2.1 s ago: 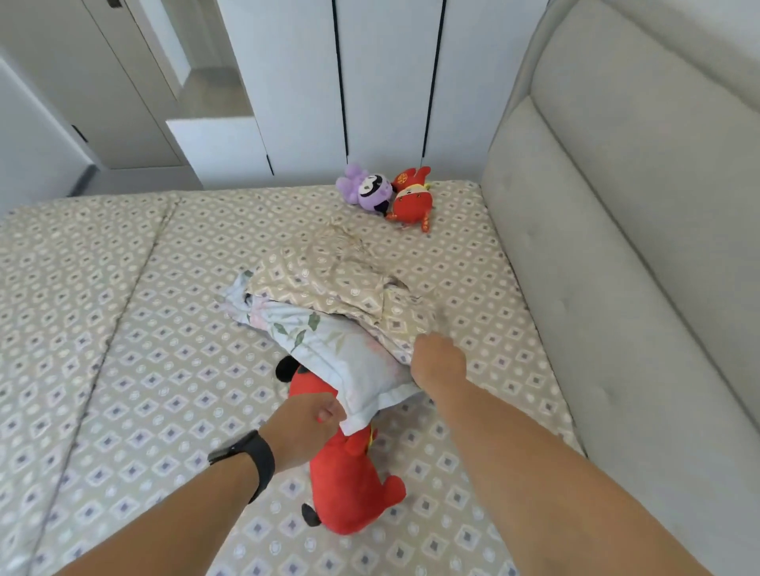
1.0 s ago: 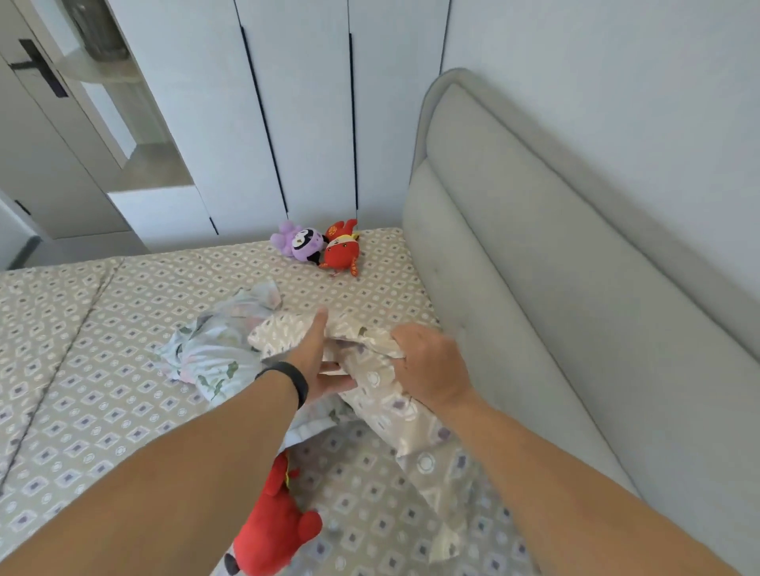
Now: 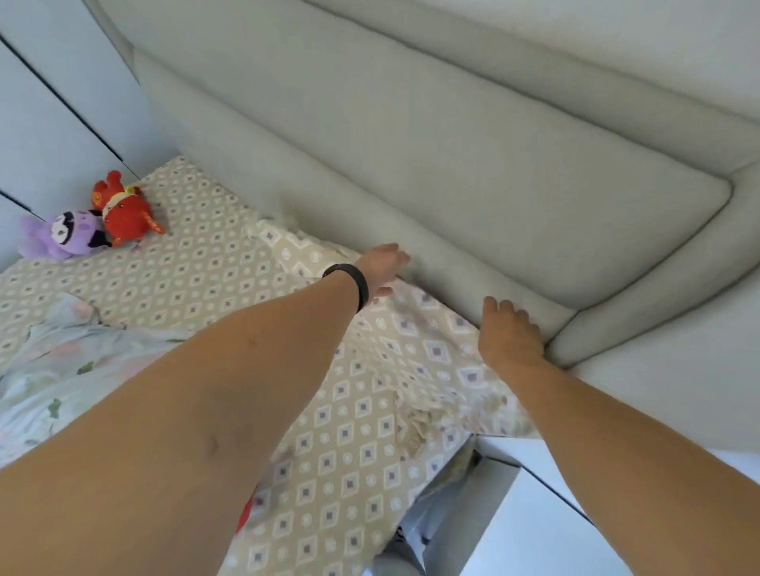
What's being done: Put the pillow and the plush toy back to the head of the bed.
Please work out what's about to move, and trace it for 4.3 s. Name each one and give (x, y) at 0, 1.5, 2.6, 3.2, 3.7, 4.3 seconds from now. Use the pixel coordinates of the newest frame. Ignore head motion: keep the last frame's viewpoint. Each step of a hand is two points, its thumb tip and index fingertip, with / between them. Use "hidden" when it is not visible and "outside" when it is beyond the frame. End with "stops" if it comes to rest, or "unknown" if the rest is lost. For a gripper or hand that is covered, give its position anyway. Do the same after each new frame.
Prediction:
beige diamond-patterned pillow: (404, 338) (319, 374) (366, 322) outside stops
light blue floral pillow: (71, 374) (71, 374) (114, 383) outside outside hidden
left hand: (409, 258)/(402, 247) (303, 328)/(296, 329) (210, 391)/(198, 361) outside unknown
right hand: (496, 330)/(493, 305) (369, 371)/(356, 355) (325, 333)/(315, 312) (41, 469)/(36, 429) outside unknown

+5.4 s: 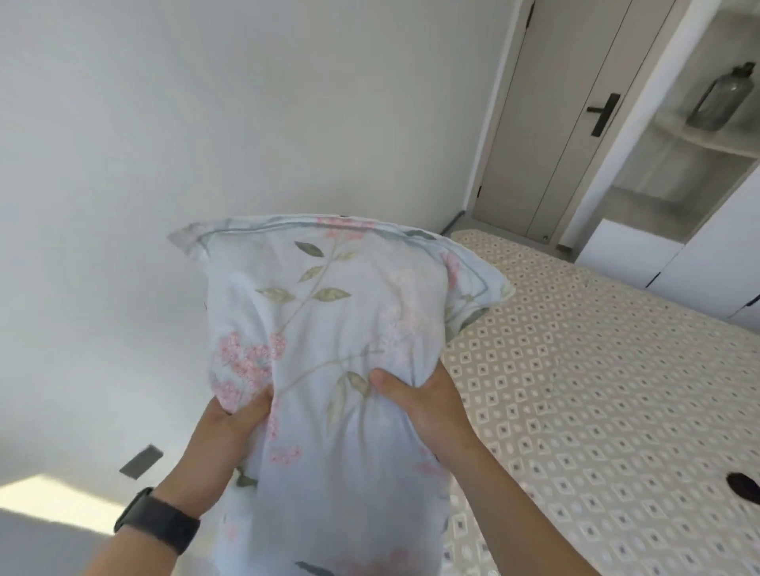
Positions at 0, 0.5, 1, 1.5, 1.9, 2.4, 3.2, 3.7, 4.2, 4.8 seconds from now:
light blue floral pillow: (332, 386) (309, 168) (405, 160) (460, 118) (459, 110) (457, 82) (519, 41) (553, 43) (573, 37) (602, 37)
right hand: (375, 375)/(389, 347) (369, 275)/(391, 281) (453, 262)/(474, 278) (496, 257)/(505, 278) (463, 244)/(466, 263) (484, 207)/(486, 226) (528, 142)/(535, 153) (557, 124)/(555, 134) (579, 119)/(579, 128) (603, 101)/(603, 111)

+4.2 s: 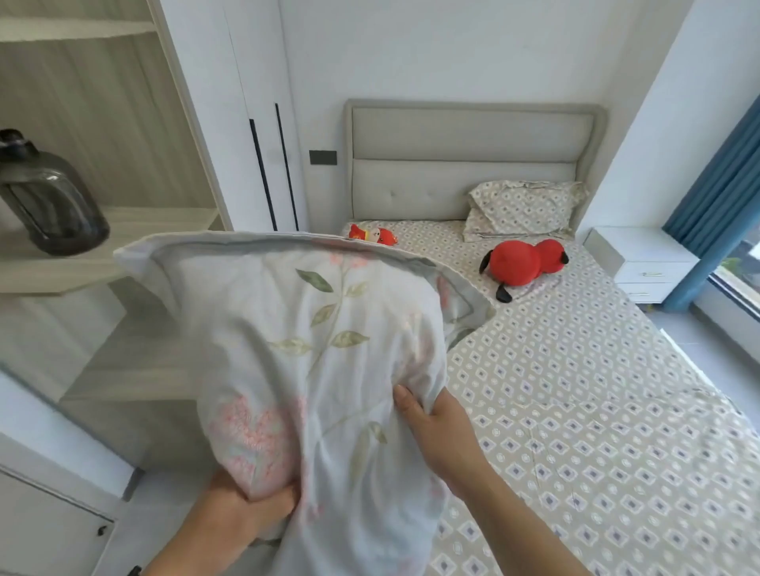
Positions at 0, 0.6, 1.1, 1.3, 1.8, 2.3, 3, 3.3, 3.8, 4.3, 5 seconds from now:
light blue floral pillow: (327, 392) (145, 352) (225, 299) (282, 263) (369, 218) (401, 194) (394, 170) (398, 162) (398, 183) (412, 186) (407, 201)
left hand: (304, 495)/(299, 448) (74, 392)/(59, 349) (171, 302)/(175, 275) (245, 254)/(248, 230) (361, 184)/(358, 171) (403, 169)/(406, 159) (392, 154)/(403, 147) (399, 150)/(408, 136) (414, 171)/(428, 164) (420, 177)/(435, 167) (371, 184)/(368, 185)
right hand: (398, 386)/(400, 389) (192, 351)/(213, 354) (256, 291)/(284, 295) (303, 265)/(324, 269) (389, 206)/(410, 213) (416, 201)/(422, 215) (401, 167)/(412, 185) (407, 168)/(422, 178) (410, 177)/(416, 184) (415, 190)/(416, 194) (404, 200)/(405, 196)

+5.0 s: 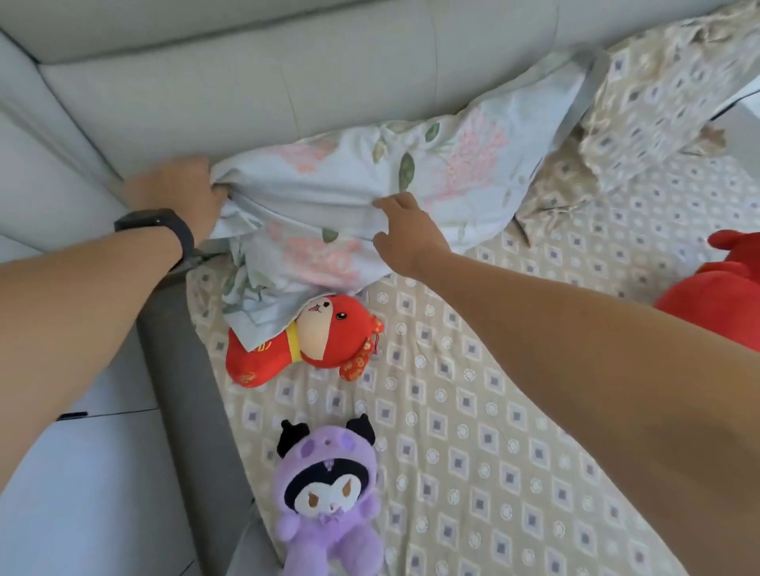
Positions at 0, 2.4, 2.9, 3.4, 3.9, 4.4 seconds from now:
light blue floral pillow: (380, 202) (465, 152) stops
large red plush dog with black ears: (718, 291) (718, 291) (718, 291) (718, 291) (720, 309) (705, 265)
small red plush dog with gold-patterned ears: (309, 338) (487, 246) stops
purple plush toy: (327, 499) (385, 427) (424, 295) (424, 268) stops
left hand: (219, 182)/(207, 188) (403, 419)/(405, 368) (434, 293)/(428, 246) (536, 334)/(549, 316) (530, 334)/(534, 329) (706, 320)/(695, 209)
right hand: (387, 233)/(378, 199) (496, 289)/(513, 272) (491, 292)/(489, 280) (571, 305)/(571, 294) (682, 335)/(713, 321) outside

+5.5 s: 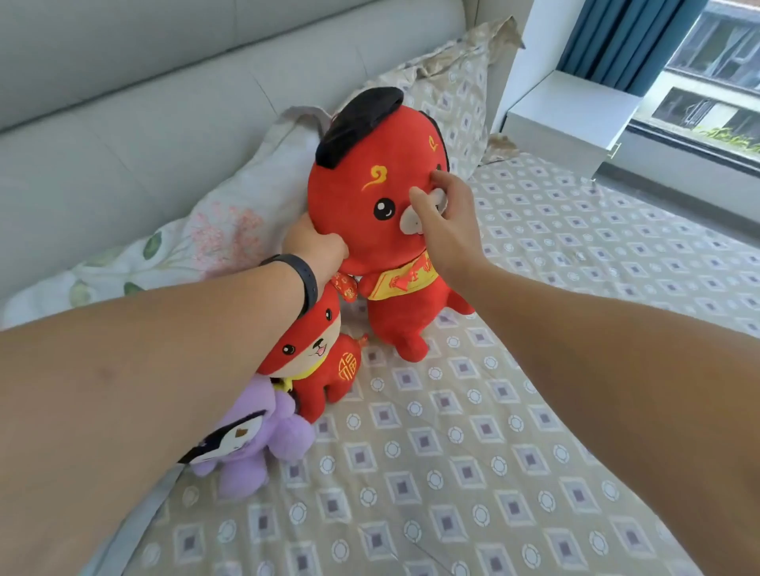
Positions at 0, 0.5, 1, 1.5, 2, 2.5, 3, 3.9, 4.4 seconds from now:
purple plush toy: (247, 433) (247, 433) (247, 433) (210, 413) (273, 383) (273, 383) (273, 383) (273, 383) hidden
beige diamond-patterned bed sheet: (475, 428) (475, 428) (475, 428) (475, 428) (475, 428) outside outside outside outside
left hand: (344, 249)/(340, 226) (309, 242)/(308, 220) (284, 253)/(288, 221) (242, 450)/(263, 419) outside outside outside outside outside
right hand: (415, 187)/(429, 173) (426, 171)/(421, 196) (445, 162)/(452, 186) (365, 311)/(382, 307) outside outside outside outside outside

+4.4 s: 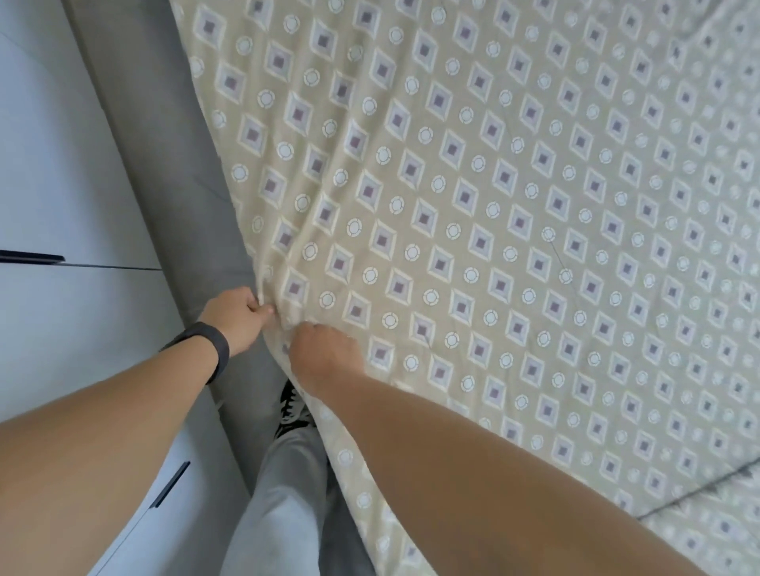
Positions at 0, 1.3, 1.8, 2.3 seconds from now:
beige diamond-patterned bed sheet: (499, 249) (522, 383) (526, 421) (551, 467)
left hand: (269, 304)/(257, 318) (374, 516)/(356, 532) (368, 531)/(343, 554) outside
right hand: (301, 340)/(307, 340) (379, 543)/(393, 540) (383, 568)/(391, 564) outside

